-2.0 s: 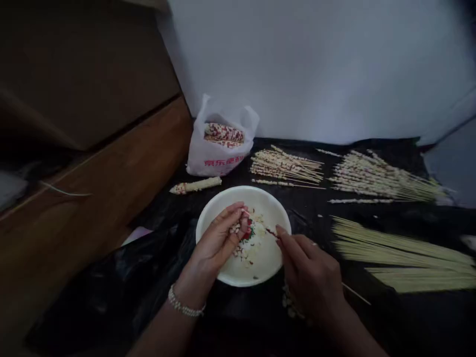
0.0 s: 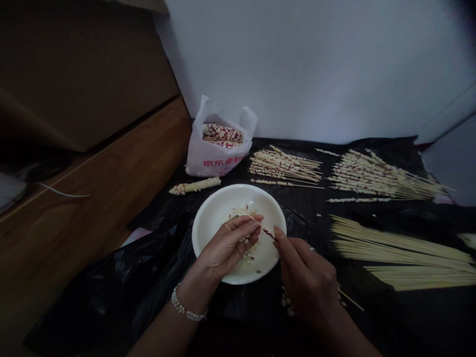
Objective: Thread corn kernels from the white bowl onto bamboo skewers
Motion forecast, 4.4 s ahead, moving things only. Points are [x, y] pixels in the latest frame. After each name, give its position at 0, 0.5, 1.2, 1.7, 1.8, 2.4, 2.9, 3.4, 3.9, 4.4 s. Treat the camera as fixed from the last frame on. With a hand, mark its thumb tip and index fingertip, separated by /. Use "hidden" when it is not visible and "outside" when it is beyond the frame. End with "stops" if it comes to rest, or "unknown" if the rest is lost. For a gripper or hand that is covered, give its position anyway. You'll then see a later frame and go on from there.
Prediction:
handful of corn kernels: [246, 238] [238, 224] [232, 225] [235, 227] stops
left hand: [257, 223]/[259, 218] [248, 223]/[249, 205] [238, 210]/[241, 203] [244, 216]/[244, 201] [245, 217]/[245, 201] [246, 218]/[247, 201] [242, 212]/[248, 205] [242, 212]/[245, 206] [244, 212]/[245, 207] [246, 214]/[246, 210]

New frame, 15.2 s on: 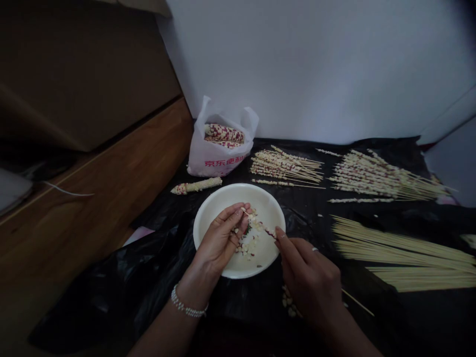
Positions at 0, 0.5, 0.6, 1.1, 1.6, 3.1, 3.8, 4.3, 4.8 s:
left hand: [243, 213]/[242, 205] [243, 214]/[243, 204] [243, 213]/[242, 205] [242, 213]/[241, 204] [243, 215]/[239, 206] [245, 225]/[248, 203] [241, 212]/[242, 203] stops

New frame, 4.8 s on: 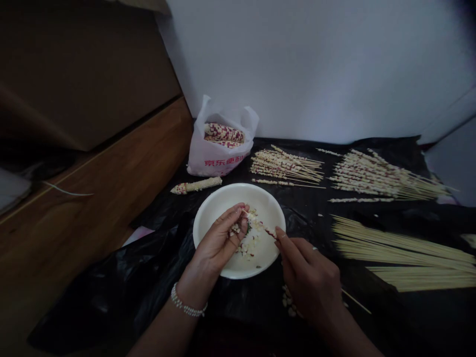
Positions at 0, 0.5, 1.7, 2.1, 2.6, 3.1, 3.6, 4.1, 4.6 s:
handful of corn kernels: [235, 229] [235, 229] [234, 229] [228, 226] [229, 230] [225, 228] [223, 228] [229, 229] [241, 231]
left hand: [243, 211]/[242, 205] [243, 212]/[242, 207] [241, 210]/[242, 204] [231, 206]/[232, 199] [238, 210]/[237, 202] [228, 204]/[230, 200] [221, 200]/[224, 197] [233, 206]/[235, 200] [248, 213]/[251, 208]
right hand: [286, 249]/[277, 231] [287, 251]/[278, 230] [282, 250]/[276, 229] [282, 245]/[283, 226] [280, 249]/[279, 232] [280, 249]/[278, 232] [282, 249]/[279, 232] [286, 243]/[287, 228] [290, 246]/[280, 226]

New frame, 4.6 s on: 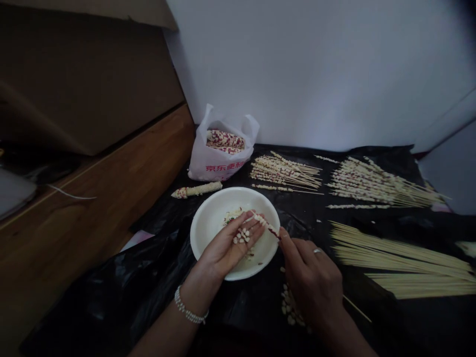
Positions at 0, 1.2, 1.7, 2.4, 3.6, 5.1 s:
left hand: [249, 218]/[252, 213] [239, 217]/[240, 208] [241, 218]/[240, 206] [241, 218]/[239, 207] [249, 220]/[249, 215] [243, 217]/[243, 208]

